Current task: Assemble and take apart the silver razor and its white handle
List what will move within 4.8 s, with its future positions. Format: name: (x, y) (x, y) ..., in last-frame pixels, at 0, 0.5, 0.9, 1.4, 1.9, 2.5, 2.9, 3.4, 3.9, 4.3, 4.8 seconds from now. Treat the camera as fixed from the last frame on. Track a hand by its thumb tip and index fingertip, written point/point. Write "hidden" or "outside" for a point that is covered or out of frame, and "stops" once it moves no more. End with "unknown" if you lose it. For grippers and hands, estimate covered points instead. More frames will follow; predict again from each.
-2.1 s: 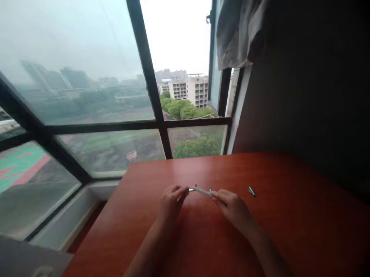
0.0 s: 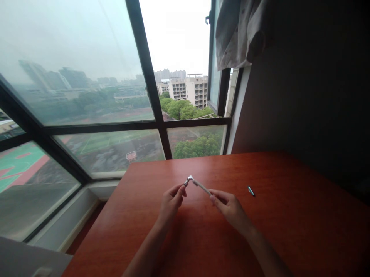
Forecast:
silver razor handle: (184, 185) (187, 187) (188, 188) (187, 189) (188, 189) (189, 189) (189, 188) (188, 187) (188, 188) (189, 189) (191, 192)
left hand: (186, 187)/(188, 190) (188, 188)/(191, 189) (189, 189)/(192, 189) (189, 190)/(191, 191) (189, 190)/(192, 190) (191, 190)/(193, 190) (189, 190)/(192, 190) (188, 189)/(192, 188) (189, 190)/(192, 187) (189, 191)/(192, 190) (192, 194)/(194, 190)

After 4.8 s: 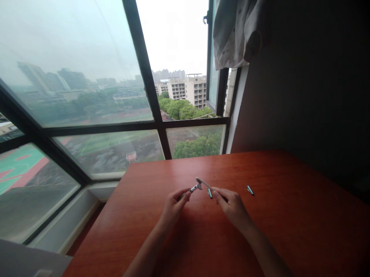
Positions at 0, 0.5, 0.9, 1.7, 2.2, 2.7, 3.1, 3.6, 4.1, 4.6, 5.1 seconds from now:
silver razor handle: (190, 192) (186, 188) (183, 187) (183, 187) (187, 188) (189, 190) (186, 188) (189, 190) (183, 186) (185, 188) (186, 188)
left hand: (191, 193)/(194, 190) (188, 191)/(189, 186) (185, 189)/(186, 185) (185, 190)/(187, 185) (189, 192)/(190, 187) (190, 193)/(192, 188) (188, 192)/(190, 187) (190, 193)/(192, 188) (185, 190)/(186, 185) (188, 191)/(189, 186) (188, 191)/(190, 187)
right hand: (215, 192)/(209, 194) (212, 194)/(206, 199) (212, 195)/(206, 201) (210, 196)/(205, 200) (211, 195)/(204, 198) (211, 194)/(204, 197) (211, 194)/(204, 198) (212, 193)/(207, 195) (212, 194)/(206, 197) (212, 194)/(206, 190) (211, 195)/(206, 191)

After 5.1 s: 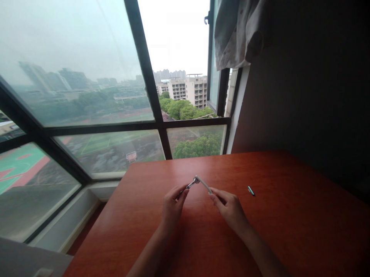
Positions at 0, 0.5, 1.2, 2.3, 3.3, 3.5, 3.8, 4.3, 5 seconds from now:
white toothbrush: (212, 193) (212, 193) (211, 195) (211, 195) (219, 189) (236, 188) (244, 195) (246, 195) (248, 198)
left hand: (189, 191)/(190, 187) (189, 192)/(190, 187) (186, 190)/(187, 185) (188, 191)/(189, 186) (183, 188)/(183, 182) (189, 191)/(189, 186) (194, 194)/(195, 190) stops
right hand: (212, 195)/(207, 191) (211, 195)/(207, 192) (211, 195)/(205, 198) (211, 195)/(204, 198) (216, 190)/(213, 197) (233, 184)/(230, 187) (242, 190)/(241, 193) (244, 194)/(244, 194) (219, 198)/(214, 191)

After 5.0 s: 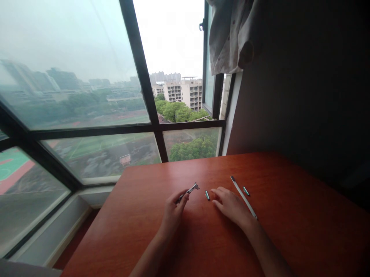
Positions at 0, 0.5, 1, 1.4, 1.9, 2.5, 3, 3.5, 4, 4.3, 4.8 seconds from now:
silver razor handle: (188, 192) (188, 193) (189, 194) (194, 198) (197, 199) (196, 199) (196, 199) (196, 200) (196, 198) (196, 197) (202, 202)
razor blade cartridge: (208, 195) (208, 195) (208, 199) (210, 191) (210, 193) (209, 192) (208, 193) (207, 193) (207, 192) (204, 190) (207, 184)
left hand: (189, 196)/(191, 191) (191, 195)/(192, 192) (191, 196)/(192, 193) (195, 200)/(198, 198) (198, 203)/(201, 199) (197, 203)/(201, 198) (197, 203)/(200, 205) (197, 203)/(200, 205) (196, 201)/(199, 204) (196, 199)/(196, 201) (202, 202)/(206, 211)
right hand: (216, 200)/(211, 193) (212, 197)/(209, 198) (209, 203)/(209, 203) (213, 195)/(208, 186) (213, 198)/(207, 187) (212, 200)/(206, 187) (211, 200)/(204, 187) (209, 200)/(203, 188) (209, 197)/(205, 187) (207, 198)/(203, 187) (204, 196)/(200, 195)

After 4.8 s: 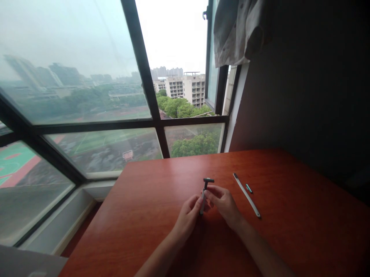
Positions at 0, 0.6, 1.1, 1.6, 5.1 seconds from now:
silver razor handle: (203, 199) (233, 185) (233, 187) hidden (234, 191)
razor blade cartridge: (209, 180) (225, 177) stops
left hand: (203, 199)/(207, 207) (208, 205)/(209, 212) (208, 208)/(209, 214) (206, 205)/(208, 211) (198, 204)/(203, 204)
right hand: (206, 192)/(202, 191) (231, 184)/(231, 187) (232, 185)/(232, 185) (226, 183)/(224, 181) (203, 202)/(199, 203)

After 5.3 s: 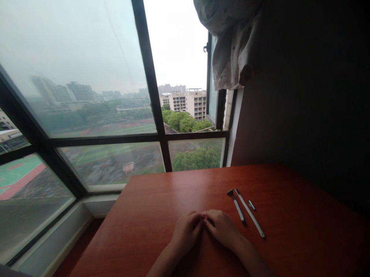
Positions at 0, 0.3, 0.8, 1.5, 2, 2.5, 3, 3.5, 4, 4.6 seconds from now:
silver razor handle: (238, 209) (238, 209) (238, 209) (238, 209) (238, 209) (238, 209) (238, 209) (238, 209) (238, 209) (207, 220)
white toothbrush: (250, 212) (250, 212) (250, 212) (250, 212) (250, 212) (250, 212) (250, 212) (250, 212) (250, 212) (212, 224)
razor blade cartridge: (230, 192) (230, 192) (230, 192) (230, 192) (230, 192) (230, 192) (230, 192) (230, 192) (230, 192) (199, 200)
razor blade cartridge: (252, 205) (252, 205) (252, 205) (252, 205) (252, 205) (252, 205) (252, 205) hidden hidden (212, 211)
left hand: (200, 222)/(206, 223) (200, 223)/(206, 222) (200, 223)/(206, 223) (201, 224)/(206, 224) (200, 224)/(206, 224) (200, 224)/(206, 225) (200, 224)/(205, 225) (202, 222)/(206, 226) (202, 222)/(206, 223) (206, 230)/(208, 211)
right hand: (206, 220)/(201, 221) (206, 220)/(202, 222) (206, 221)/(202, 222) (207, 221)/(202, 223) (207, 221)/(202, 223) (206, 220)/(202, 223) (206, 221)/(202, 223) (233, 196)/(228, 195) (250, 203)/(245, 199) (214, 212)/(208, 211)

